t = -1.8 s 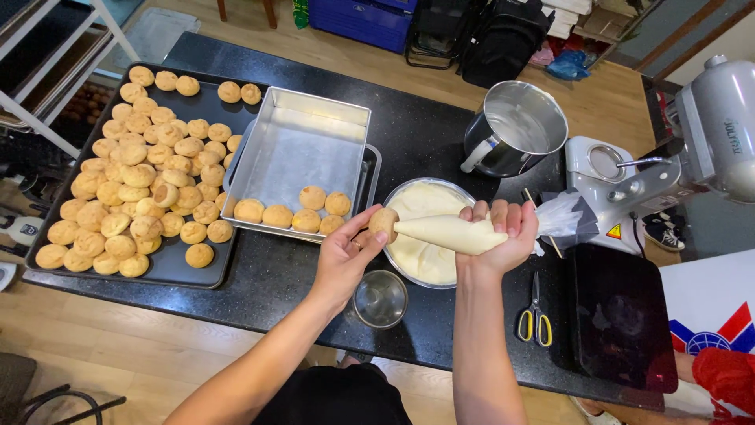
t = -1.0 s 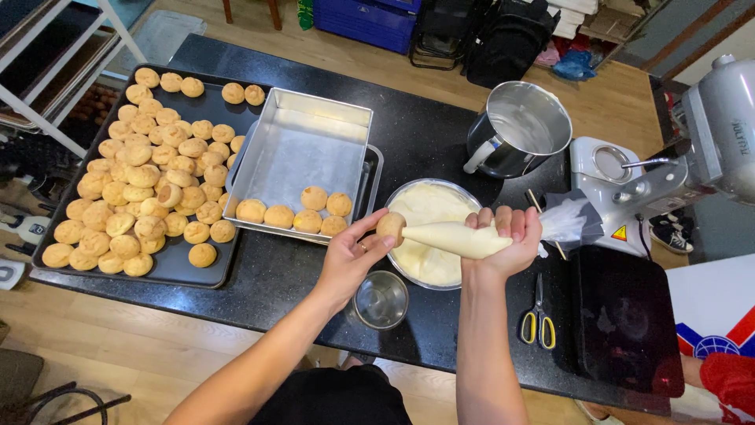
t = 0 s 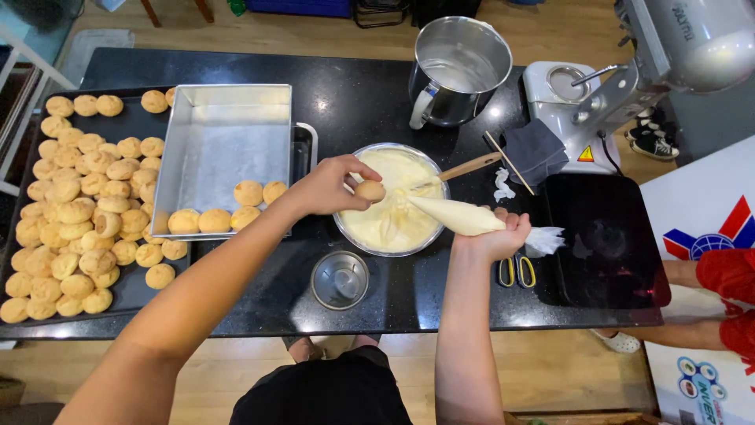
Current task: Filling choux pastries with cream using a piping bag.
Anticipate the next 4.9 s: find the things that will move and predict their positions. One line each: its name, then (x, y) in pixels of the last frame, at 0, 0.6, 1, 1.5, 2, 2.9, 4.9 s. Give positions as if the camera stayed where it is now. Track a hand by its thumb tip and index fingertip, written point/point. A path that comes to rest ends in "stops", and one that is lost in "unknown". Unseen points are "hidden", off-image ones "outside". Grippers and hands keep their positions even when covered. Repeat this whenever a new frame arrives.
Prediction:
cream-filled plastic piping bag: (472, 220) (457, 225) (463, 252) (476, 248) (455, 223) (478, 244) hidden
round golden choux pastry: (369, 191) (375, 209) (346, 199) (250, 171) (361, 195) (177, 173) (213, 199)
round golden choux pastry: (77, 287) (77, 287) (77, 287) (77, 287) (77, 287) (77, 287) (60, 290)
left hand: (369, 207)/(378, 182) (372, 227)/(377, 197) (336, 212)/(343, 181) (247, 179)/(245, 154) (354, 197)/(354, 184) (162, 160)/(176, 166) (79, 287)/(57, 285)
right hand: (530, 217)/(509, 231) (509, 220)/(489, 237) (505, 242)/(480, 258) (531, 238)/(503, 255) (520, 212)/(488, 235) (532, 236)/(508, 255) unknown

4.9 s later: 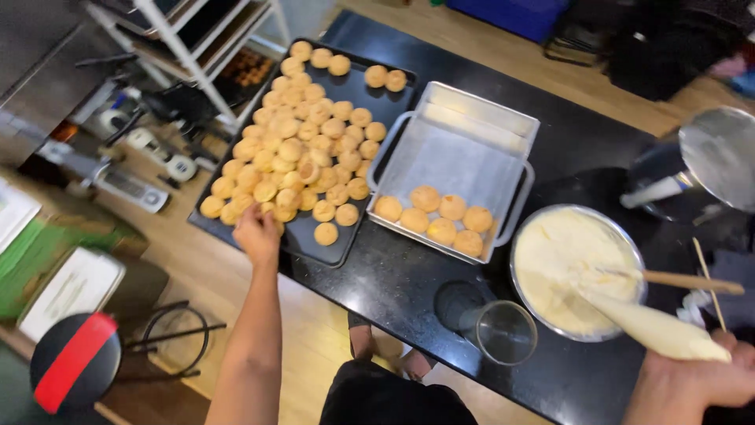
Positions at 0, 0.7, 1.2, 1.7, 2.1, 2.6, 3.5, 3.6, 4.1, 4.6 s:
cream-filled plastic piping bag: hidden (638, 326) (670, 352) (667, 346) (668, 349) (676, 350) (672, 360) (678, 363) (686, 386) (684, 372)
round golden choux pastry: (262, 213) (514, 274) (544, 291) (547, 294) (549, 296) (560, 292) (561, 294) (556, 286) (437, 180) (398, 188)
left hand: (270, 214)/(257, 205) (498, 278)/(500, 249) (538, 291)/(542, 267) (544, 295)/(546, 272) (547, 297)/(550, 272) (558, 295)/(563, 271) (562, 299)/(568, 281) (554, 290)/(561, 273) (442, 195)/(443, 172) (399, 196)/(401, 185)

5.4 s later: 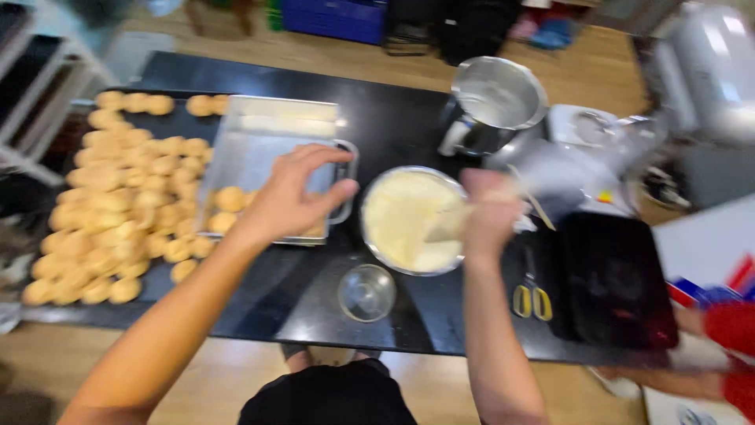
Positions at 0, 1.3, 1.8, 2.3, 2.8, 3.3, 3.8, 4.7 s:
cream-filled plastic piping bag: (478, 210) (454, 197) (499, 251) (527, 299) (465, 242) (408, 221) (438, 227) (450, 222)
round golden choux pastry: (124, 290) (124, 290) (128, 296) (131, 300) (157, 282) (310, 219) (347, 219) (369, 215)
left hand: (349, 192)/(346, 159) (468, 207)/(448, 201) (112, 279)/(94, 286) (138, 306)/(127, 301) (166, 264)/(154, 256) (289, 226)/(296, 198) (347, 239)/(341, 200) (370, 232)/(365, 198)
right hand: (485, 187)/(480, 185) (479, 207)/(471, 206) (538, 234)/(497, 235) (550, 281)/(515, 279) (533, 225)/(492, 243) (477, 187)/(434, 226) (502, 184)/(466, 227) (492, 181)/(471, 221)

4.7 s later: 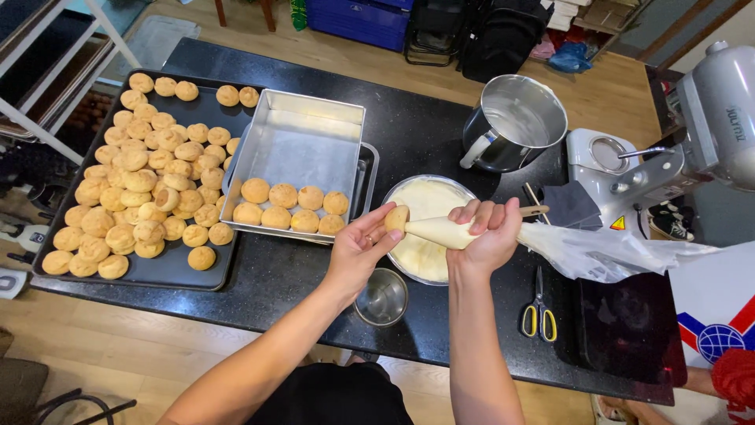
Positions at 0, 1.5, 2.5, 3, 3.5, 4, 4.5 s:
cream-filled plastic piping bag: (474, 234) (502, 261) (542, 301) (537, 274) (516, 255) (486, 248) (446, 246)
round golden choux pastry: (396, 220) (424, 236) (338, 170) (332, 187) stops
round golden choux pastry: (195, 235) (195, 235) (195, 235) (195, 235) (188, 238) (169, 236) (344, 235)
left hand: (399, 236)/(396, 204) (425, 249)/(425, 223) (346, 183)/(344, 160) (298, 178)/(298, 157) (199, 234)/(187, 234) (174, 234)/(160, 233) (333, 241)/(333, 217)
right hand: (518, 200)/(495, 234) (540, 242)/(518, 261) (590, 297)/(564, 312) (583, 267)/(558, 285) (565, 242)/(541, 261) (530, 225)/(507, 245) (497, 211)/(469, 242)

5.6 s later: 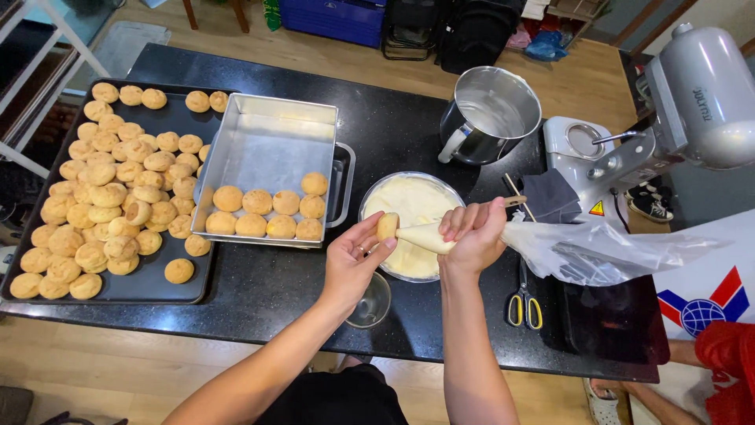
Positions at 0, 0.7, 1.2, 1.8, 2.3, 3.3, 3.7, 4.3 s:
cream-filled plastic piping bag: (462, 237) (467, 237) (465, 238) (475, 240) (483, 251) (530, 275) (511, 271) (500, 273)
round golden choux pastry: (387, 227) (393, 226) (392, 228) (399, 231) (399, 233) (420, 285) (383, 214) (414, 230)
left hand: (393, 245)/(384, 213) (398, 242)/(389, 214) (397, 243)/(388, 217) (402, 249)/(392, 216) (398, 248)/(397, 226) (409, 298)/(420, 274) (370, 210)/(382, 206) (402, 223)/(413, 228)
right hand: (504, 199)/(480, 236) (503, 198)/(481, 231) (492, 199)/(475, 231) (507, 210)/(487, 235) (519, 220)/(497, 247) (572, 258)/(545, 278) (553, 249)/(526, 270) (543, 259)/(513, 277)

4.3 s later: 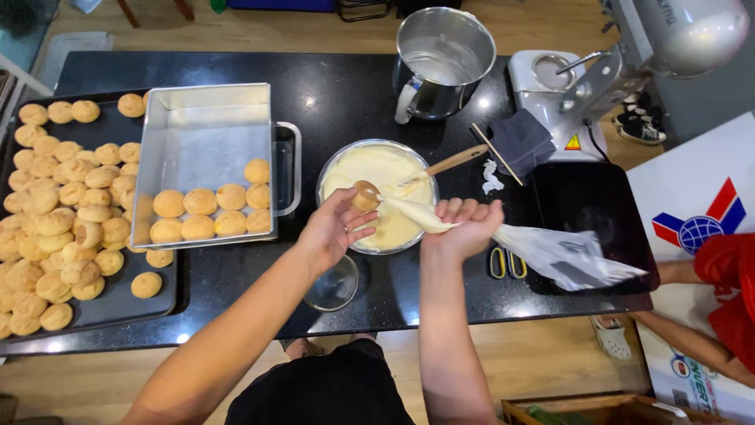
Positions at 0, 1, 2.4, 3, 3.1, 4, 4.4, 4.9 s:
cream-filled plastic piping bag: (460, 224) (446, 243) (454, 249) (434, 237) (434, 237) (285, 302) (291, 287) (312, 289)
round golden choux pastry: (365, 196) (205, 155) (221, 172) stops
left hand: (351, 191)/(367, 194) (217, 166)/(205, 145) (330, 252)/(327, 229) (288, 206)/(300, 200) (303, 204)/(308, 198) (247, 259)/(263, 242) (212, 272)/(231, 259) (193, 252)/(229, 230)
right hand: (502, 202)/(473, 226) (483, 216)/(457, 242) (494, 219)/(467, 248) (473, 206)/(449, 237) (471, 206)/(447, 237) (312, 296)/(315, 272) (319, 305)/(313, 268) (485, 189)/(488, 181)

